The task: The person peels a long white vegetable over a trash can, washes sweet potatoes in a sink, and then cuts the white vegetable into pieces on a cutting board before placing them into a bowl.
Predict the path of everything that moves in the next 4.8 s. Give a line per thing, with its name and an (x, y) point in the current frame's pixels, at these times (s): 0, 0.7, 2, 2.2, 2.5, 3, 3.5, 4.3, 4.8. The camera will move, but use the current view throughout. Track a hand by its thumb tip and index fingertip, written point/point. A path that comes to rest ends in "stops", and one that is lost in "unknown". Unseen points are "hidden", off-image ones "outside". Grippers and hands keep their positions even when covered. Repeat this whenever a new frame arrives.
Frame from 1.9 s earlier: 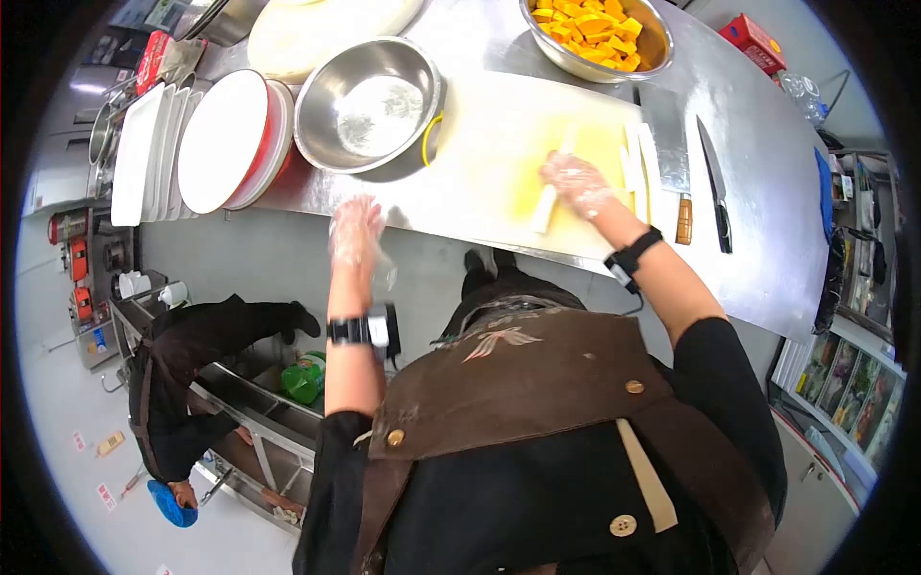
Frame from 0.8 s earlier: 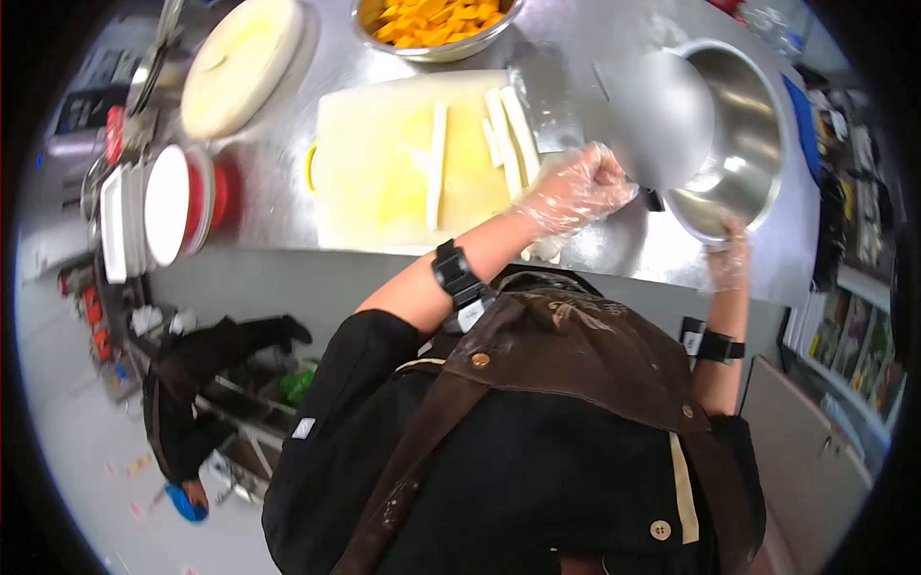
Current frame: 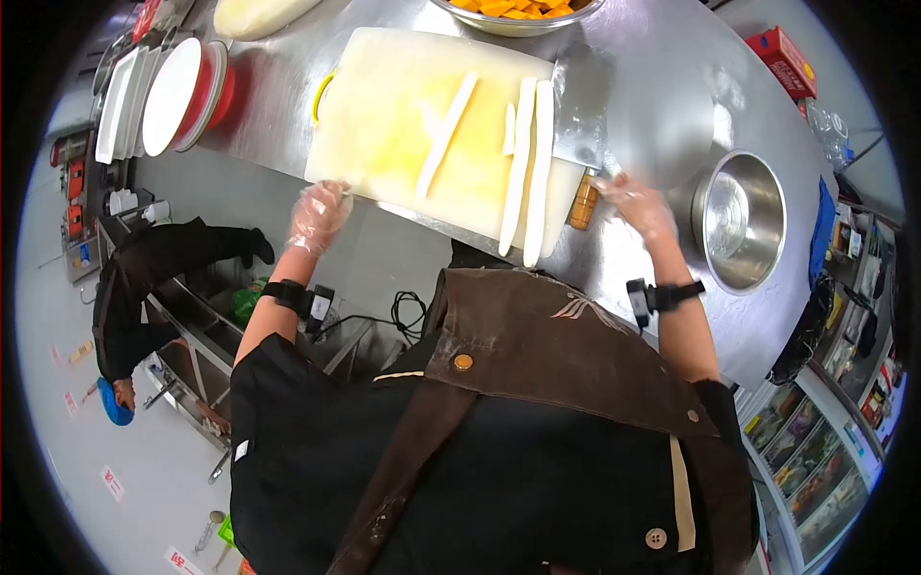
cleaver with wooden handle: (580, 126) (603, 112) (555, 128) (562, 125) (557, 105) (515, 106) (502, 90) (510, 93) (529, 102)
bunch of peeled white vegetable sticks: (527, 165) (524, 144) (459, 145) (459, 141) (454, 132) (451, 137) stops
left hand: (349, 197)/(347, 187) (534, 154)/(518, 112) (503, 157)/(490, 126) (508, 157)/(499, 100) (507, 148)/(486, 91) (494, 148)/(473, 103) (492, 146)/(469, 102) (465, 155)/(441, 109) (515, 138)/(509, 109)
right hand: (599, 185)/(619, 192) (641, 175)/(640, 156) (577, 206)/(580, 181) (580, 205)/(586, 182) (580, 196)/(593, 171) (549, 190)/(554, 167) (527, 161)/(540, 159) (544, 173)/(563, 165) (564, 178)/(574, 168)

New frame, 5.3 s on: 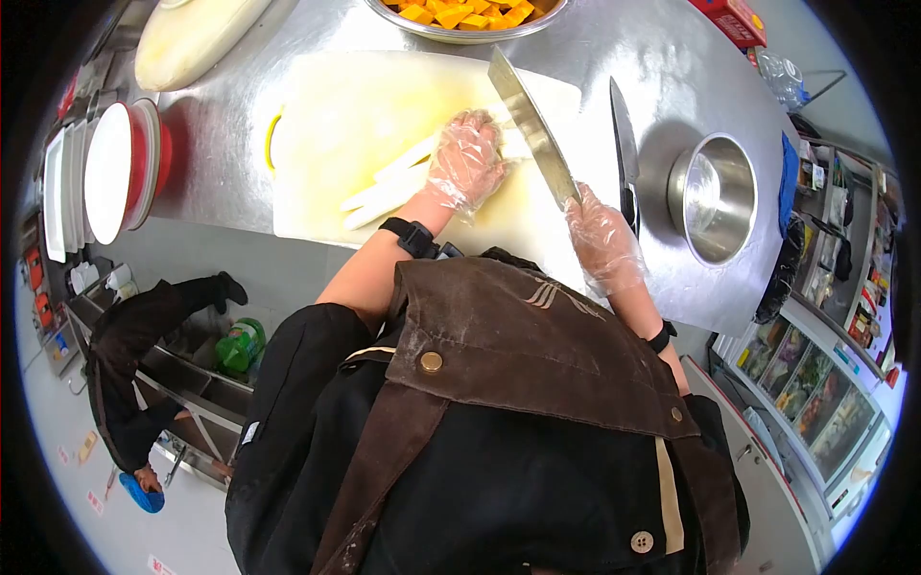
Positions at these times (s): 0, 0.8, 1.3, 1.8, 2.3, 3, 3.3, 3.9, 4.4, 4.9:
cleaver with wooden handle: (535, 126) (532, 123) (531, 121) (523, 112) (524, 117) (512, 106) (509, 117) (499, 106) (499, 119) (495, 111)
left hand: (503, 160)/(493, 130) (510, 160)/(508, 137) (508, 159)/(507, 135) (508, 157)/(501, 128) (503, 155)/(495, 130) (495, 160)/(480, 128) (488, 160)/(469, 127) (467, 162)/(451, 132) (467, 162)/(452, 130) (460, 185)/(443, 143)
right hand: (571, 203)/(578, 186) (573, 202)/(577, 190) (573, 203)/(575, 190) (560, 182)/(562, 172) (567, 187)/(572, 174) (557, 181)/(561, 168) (554, 186)/(560, 178) (544, 183)/(555, 170) (538, 184)/(545, 177) (530, 183)/(544, 173)

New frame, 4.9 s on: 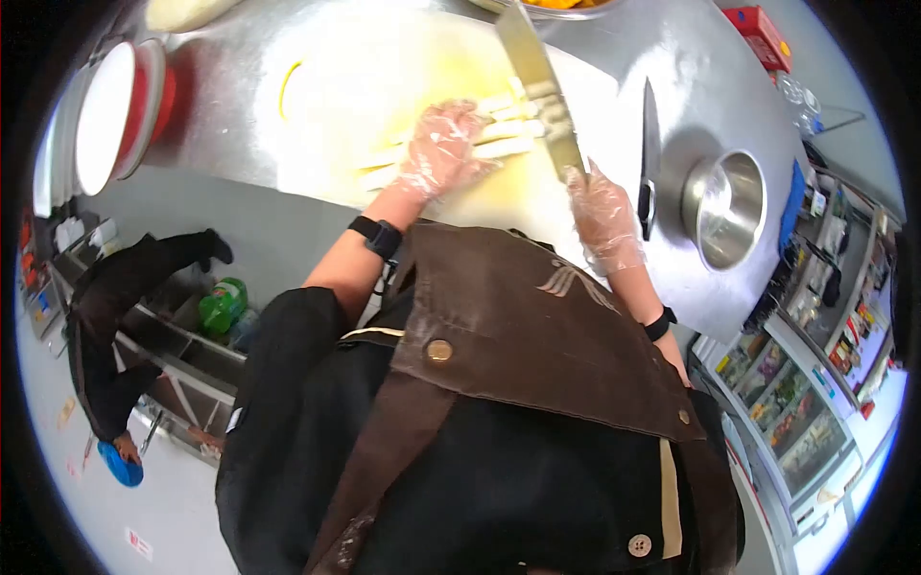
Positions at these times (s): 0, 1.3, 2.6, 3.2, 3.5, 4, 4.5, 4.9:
cleaver with wooden handle: (543, 89) (501, 80) (498, 92) (486, 84) (482, 97) (480, 87) (464, 90) (461, 107)
bunch of peeled white vegetable sticks: (452, 141) (441, 139) (440, 139) (432, 140) (429, 145) (424, 145) (417, 150) (413, 153)
left hand: (492, 157)/(480, 113) (494, 148)/(475, 110) (460, 162)/(435, 129) (457, 164)/(436, 130) (454, 164)/(434, 131) (450, 165)/(433, 133) (446, 165)/(431, 134) (441, 170)/(426, 141)
right hand: (569, 167)/(581, 159) (533, 153)/(542, 146) (538, 166)/(543, 157) (521, 159)/(529, 154) (518, 166)/(529, 159) (521, 162)/(527, 152) (501, 154)/(509, 150) (506, 172)/(511, 162)

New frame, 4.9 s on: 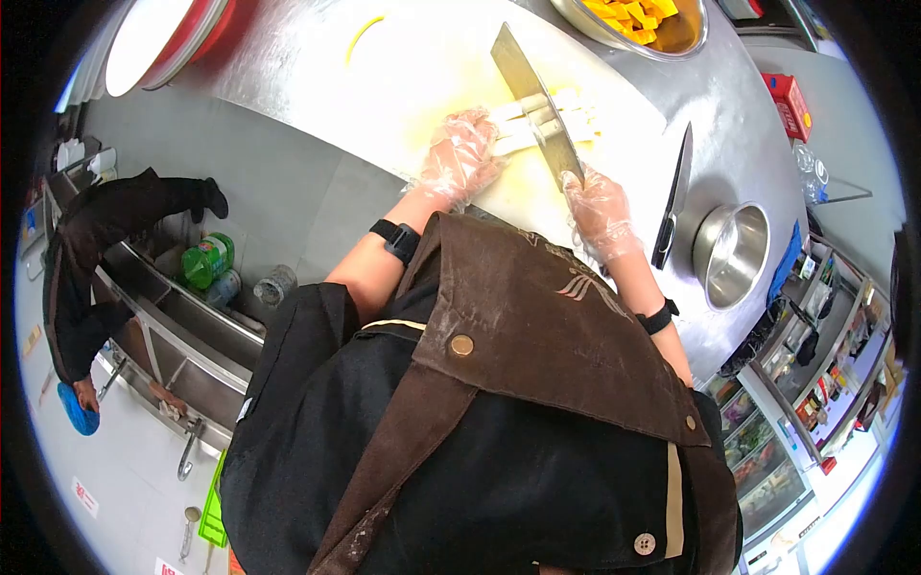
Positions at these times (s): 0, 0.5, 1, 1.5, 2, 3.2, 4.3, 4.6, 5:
cleaver with wooden handle: (538, 105) (547, 88) (546, 94) (543, 97) (556, 92) (531, 97) (507, 102) (497, 88) (497, 102)
left hand: (501, 159)/(491, 129) (504, 152)/(503, 126) (446, 173)/(422, 132) (460, 165)/(436, 131) (499, 159)/(487, 123) (490, 151)/(485, 119) (484, 151)/(476, 124) stops
right hand: (568, 176)/(570, 168) (565, 161)/(570, 155) (572, 167)/(578, 157) (572, 168)/(578, 158) (580, 166)/(584, 152) (557, 172)/(560, 167) (543, 175)/(547, 168) (524, 165)/(537, 174) (534, 175)/(539, 176)

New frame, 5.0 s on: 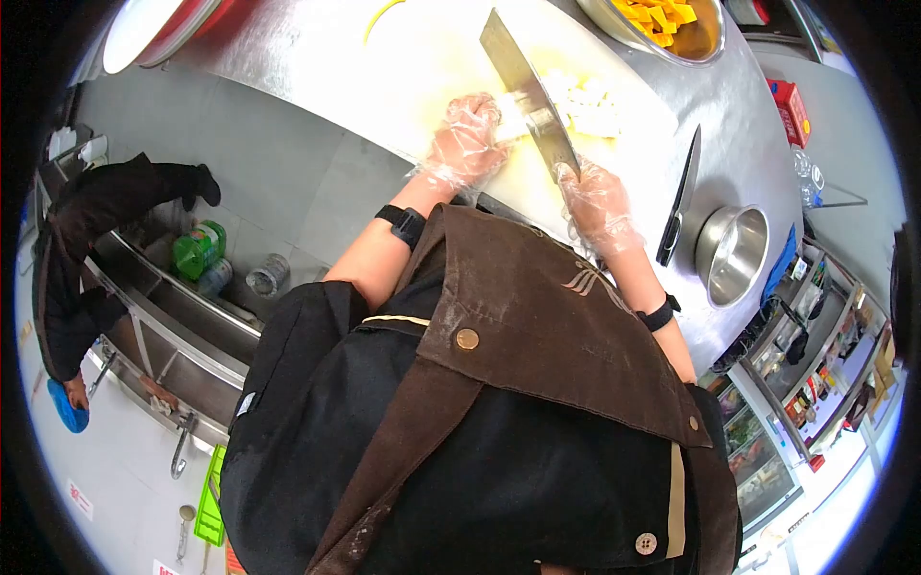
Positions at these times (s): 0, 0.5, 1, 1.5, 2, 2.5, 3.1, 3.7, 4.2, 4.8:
cleaver with wooden handle: (530, 93) (529, 89) (503, 91) (538, 87) (508, 96) (509, 87) (498, 91) (493, 88) (477, 85) (472, 90)
left hand: (504, 145)/(497, 111) (500, 146)/(485, 117) (500, 147)/(488, 116) (480, 156)/(467, 125) (471, 156)/(462, 131) (473, 157)/(459, 135) (469, 156)/(455, 133) (479, 146)/(461, 126) (476, 150)/(462, 126) (469, 149)/(457, 135)
right hand: (564, 169)/(566, 170) (561, 164)/(564, 161) (539, 161)/(545, 162) (571, 169)/(576, 162) (549, 171)/(552, 165) (552, 169)/(553, 160) (540, 172)/(543, 166) (529, 164)/(535, 162) (517, 157)/(524, 154) (510, 159)/(517, 155)

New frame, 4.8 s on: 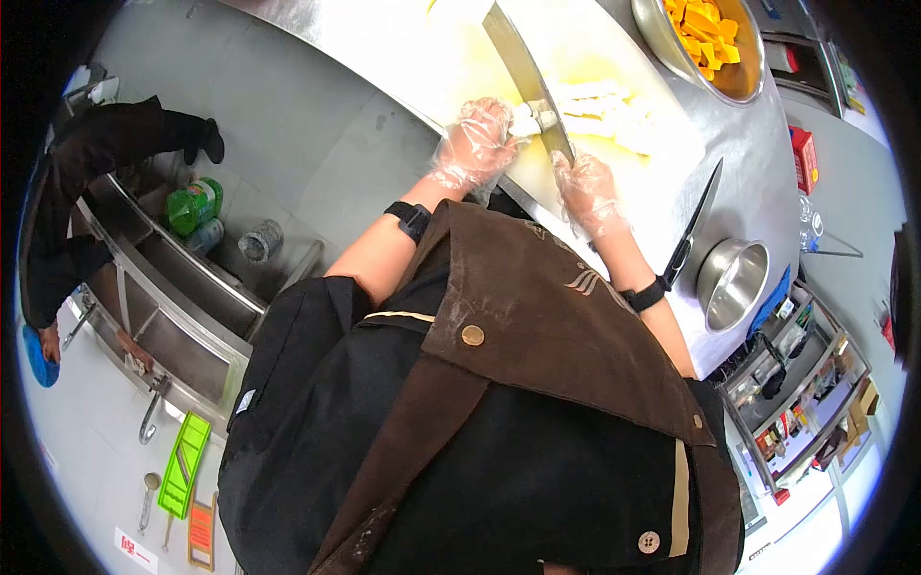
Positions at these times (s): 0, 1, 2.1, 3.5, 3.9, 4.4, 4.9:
cleaver with wooden handle: (530, 82) (523, 88) (612, 173) (649, 156) (664, 155) (741, 263) (752, 309)
bunch of peeled white vegetable sticks: (532, 119) (579, 109) (579, 109) (597, 114) (631, 120) (742, 233) (727, 284)
left hand: (515, 139)/(506, 122) (490, 144)/(476, 140) (592, 94)/(594, 75) (668, 167)/(686, 128) (682, 167)/(689, 139) (760, 270)/(778, 267) (744, 298)/(758, 272)
right hand: (555, 156)/(560, 154) (558, 172)/(564, 161) (669, 219)/(675, 202) (641, 204)/(634, 204) (650, 202)/(638, 206) (722, 293)/(713, 290) (725, 335)/(724, 331)

